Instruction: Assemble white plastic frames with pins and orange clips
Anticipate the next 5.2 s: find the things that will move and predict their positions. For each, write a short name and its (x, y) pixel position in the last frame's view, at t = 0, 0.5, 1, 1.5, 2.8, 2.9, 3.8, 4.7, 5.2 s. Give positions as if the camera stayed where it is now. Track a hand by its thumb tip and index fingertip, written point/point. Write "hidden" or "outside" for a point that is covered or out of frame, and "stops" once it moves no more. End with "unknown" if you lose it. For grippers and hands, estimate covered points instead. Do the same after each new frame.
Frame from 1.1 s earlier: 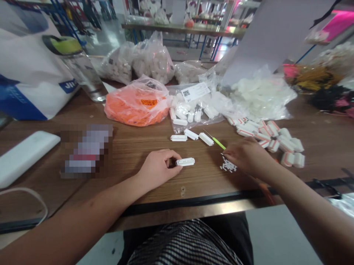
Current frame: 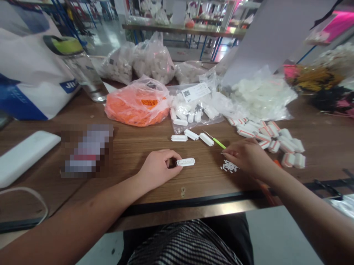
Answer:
right hand: (225, 152)/(227, 158) (225, 152)/(227, 158) (197, 159)/(198, 164) (190, 160)/(190, 165) (230, 156)/(230, 161) (230, 156)/(230, 162) (229, 154)/(230, 159) (193, 159)/(193, 165) (194, 163)/(193, 168)

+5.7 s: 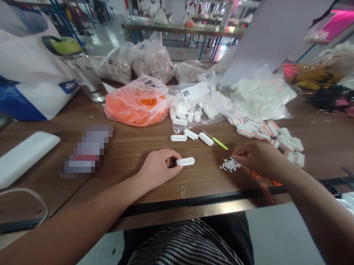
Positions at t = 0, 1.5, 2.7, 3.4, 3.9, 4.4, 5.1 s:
right hand: (234, 155)/(235, 160) (204, 160)/(204, 165) (240, 153)/(238, 157) (245, 157)/(243, 161) (244, 158)/(241, 161) (240, 155)/(239, 158) (192, 159)/(194, 163)

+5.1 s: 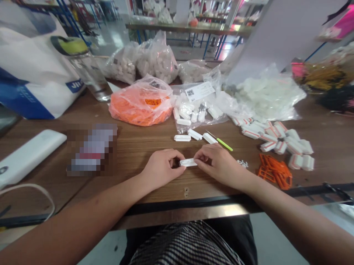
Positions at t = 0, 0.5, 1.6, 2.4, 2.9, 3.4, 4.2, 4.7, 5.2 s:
small white pin: hidden hidden hidden hidden hidden hidden hidden (218, 159) (205, 160)
right hand: (196, 159)/(197, 163) (196, 160)/(195, 164) (244, 159)/(243, 162) (198, 159)/(199, 163) (198, 162)/(199, 168) unknown

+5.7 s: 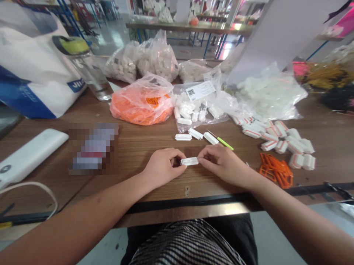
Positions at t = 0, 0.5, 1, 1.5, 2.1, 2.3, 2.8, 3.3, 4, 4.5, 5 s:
green-handled pick tool: (223, 142) (223, 142) (223, 142) (223, 142) (223, 142) (223, 142) (223, 142) (225, 142) (240, 122) (217, 133) (225, 134)
right hand: (201, 158)/(202, 163) (198, 160)/(199, 165) (211, 157)/(208, 161) (207, 158)/(207, 163) (199, 160)/(201, 167) (202, 162)/(198, 163) (225, 142)/(222, 145) (226, 142)/(230, 146) (239, 133)/(237, 133) (211, 141)/(211, 148) (214, 137)/(210, 146)

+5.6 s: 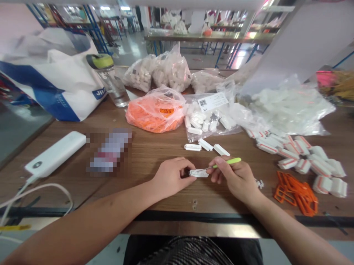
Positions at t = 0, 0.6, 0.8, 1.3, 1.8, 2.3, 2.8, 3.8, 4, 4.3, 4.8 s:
green-handled pick tool: (226, 163) (223, 165) (222, 164) (222, 164) (218, 169) (225, 164) (223, 164) (226, 167) (226, 167) (225, 166) (228, 171)
right hand: (216, 158)/(210, 168) (211, 160)/(206, 170) (211, 160)/(206, 170) (212, 159)/(206, 169) (207, 166)/(204, 176) (214, 159)/(208, 169) (213, 157)/(208, 168) (214, 161)/(208, 173) (214, 160)/(208, 172) (214, 160)/(209, 172) (215, 165)/(209, 176)

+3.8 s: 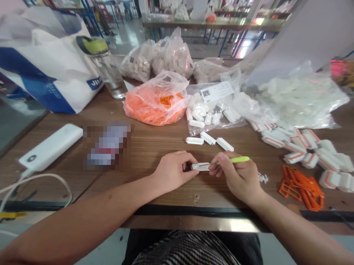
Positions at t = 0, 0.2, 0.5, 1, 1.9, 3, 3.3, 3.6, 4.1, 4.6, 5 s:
green-handled pick tool: (231, 160) (230, 161) (230, 160) (233, 165) (233, 161) (230, 162) (226, 169) (232, 165) (226, 158) (232, 158) (229, 158)
right hand: (218, 154)/(211, 167) (218, 153)/(211, 166) (218, 154)/(212, 166) (218, 159)/(212, 170) (220, 154)/(212, 167) (217, 157)/(212, 170) (212, 163)/(210, 176) (218, 158)/(211, 170) (215, 152)/(210, 166) stops

